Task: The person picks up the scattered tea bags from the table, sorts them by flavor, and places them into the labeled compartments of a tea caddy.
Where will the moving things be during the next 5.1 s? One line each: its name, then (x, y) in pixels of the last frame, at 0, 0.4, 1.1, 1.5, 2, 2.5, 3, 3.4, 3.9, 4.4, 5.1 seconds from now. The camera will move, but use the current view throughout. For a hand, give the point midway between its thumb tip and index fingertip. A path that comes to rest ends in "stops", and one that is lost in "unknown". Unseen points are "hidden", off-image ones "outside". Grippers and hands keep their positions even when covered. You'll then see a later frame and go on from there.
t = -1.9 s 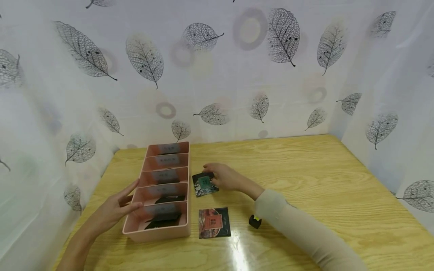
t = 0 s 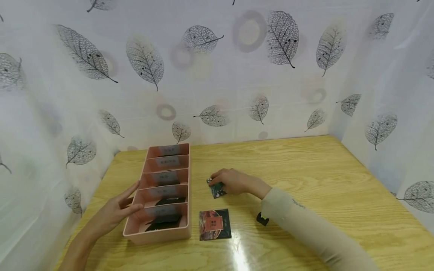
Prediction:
green and black tea bag: (218, 188) (221, 187) (230, 188) (229, 181) (221, 168) (207, 155) (179, 139) (169, 146) (168, 153) stops
right hand: (216, 186) (218, 182) (225, 185) (227, 174) (224, 159) (213, 148) (187, 136) (176, 143) (176, 151) (175, 151) (183, 154)

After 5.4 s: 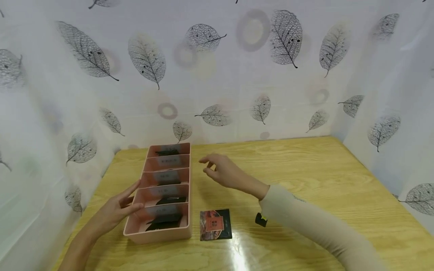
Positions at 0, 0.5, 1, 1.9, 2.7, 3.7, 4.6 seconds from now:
red and black tea bag: (216, 224) (216, 224) (214, 227) (221, 214) (225, 214) (222, 190) (184, 176)
right hand: (200, 166) (213, 207) (213, 227) (224, 217) (229, 216) (228, 181) (192, 167)

